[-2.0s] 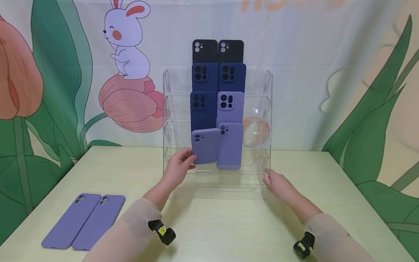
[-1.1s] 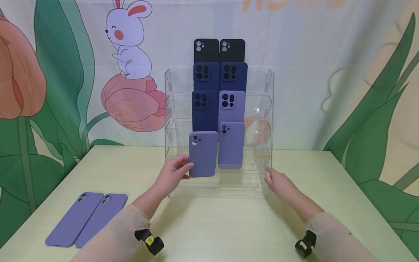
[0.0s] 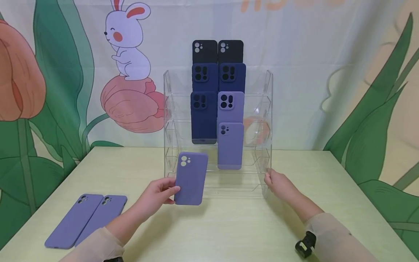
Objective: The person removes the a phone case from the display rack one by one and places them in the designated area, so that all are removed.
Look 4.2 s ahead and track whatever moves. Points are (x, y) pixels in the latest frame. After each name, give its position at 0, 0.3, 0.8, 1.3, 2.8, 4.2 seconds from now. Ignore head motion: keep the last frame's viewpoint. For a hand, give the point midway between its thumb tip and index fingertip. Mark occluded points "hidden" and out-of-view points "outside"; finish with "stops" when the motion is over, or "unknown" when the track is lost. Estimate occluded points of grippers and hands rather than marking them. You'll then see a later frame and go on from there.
purple phone case with small camera cutout: (191, 178) (187, 184) (182, 192) (176, 197) (147, 218) (135, 225)
left hand: (184, 181) (181, 186) (176, 193) (171, 197) (141, 214) (131, 218)

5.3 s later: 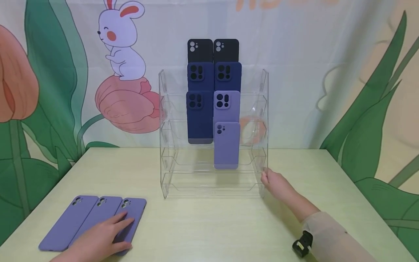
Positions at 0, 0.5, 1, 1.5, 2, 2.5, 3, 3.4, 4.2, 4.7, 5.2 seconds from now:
purple phone case with small camera cutout: (126, 225) (122, 238) stops
purple phone case with small camera cutout: (227, 146) (227, 146) (227, 146) (227, 146) (227, 146) (227, 146) (227, 146) (225, 142) (212, 150) (204, 165) (197, 173)
left hand: (142, 224) (166, 199) (187, 179) (199, 165) (206, 157) (213, 150) (216, 150) (214, 147) (204, 155) (195, 168) (188, 176)

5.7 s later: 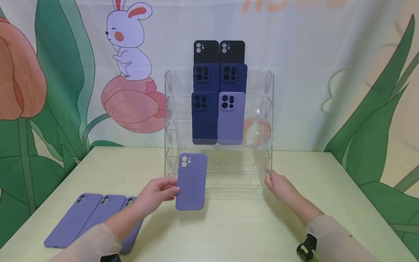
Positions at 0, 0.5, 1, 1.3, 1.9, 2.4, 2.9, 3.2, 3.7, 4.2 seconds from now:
purple phone case with small camera cutout: (191, 182) (181, 188) (175, 197) (173, 202) (168, 210) (164, 216) (161, 222) (158, 225) (154, 225) (153, 226)
left hand: (183, 182) (173, 188) (168, 196) (165, 200) (162, 208) (159, 212) (156, 216) (155, 216) (154, 213) (154, 217)

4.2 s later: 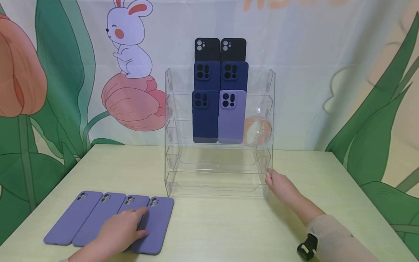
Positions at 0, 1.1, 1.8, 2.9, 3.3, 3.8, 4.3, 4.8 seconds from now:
navy blue phone case: (206, 116) (206, 116) (206, 116) (206, 116) (205, 117) (204, 117) (200, 111) (197, 116)
left hand: (154, 216) (169, 182) (197, 153) (196, 119) (197, 118) (196, 118) (192, 113) (190, 120)

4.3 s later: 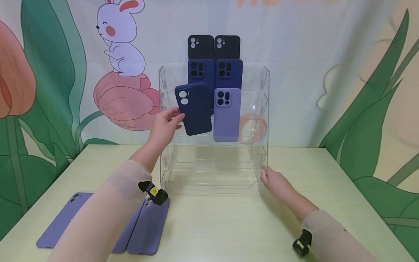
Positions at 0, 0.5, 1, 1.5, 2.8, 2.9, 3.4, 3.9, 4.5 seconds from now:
navy blue phone case: (194, 109) (192, 115) (191, 150) (190, 175) (187, 207) (186, 210) (183, 224) (179, 227) (180, 227)
left hand: (187, 112) (185, 119) (182, 148) (181, 169) (179, 197) (179, 200) (179, 203) (180, 203) (187, 217)

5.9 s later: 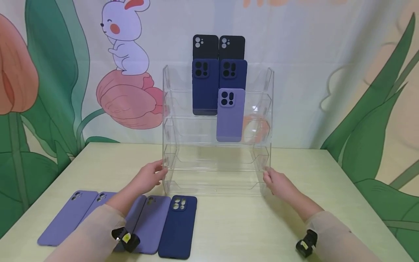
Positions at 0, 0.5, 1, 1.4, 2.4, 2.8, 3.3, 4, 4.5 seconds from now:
lavender phone case with large camera cutout: (230, 115) (230, 115) (230, 115) (230, 115) (229, 115) (233, 108) (237, 113) (240, 133) (238, 155)
right hand: (260, 166) (269, 140) (247, 123) (244, 121) (236, 124) (237, 119) (242, 125) (245, 142) (244, 161)

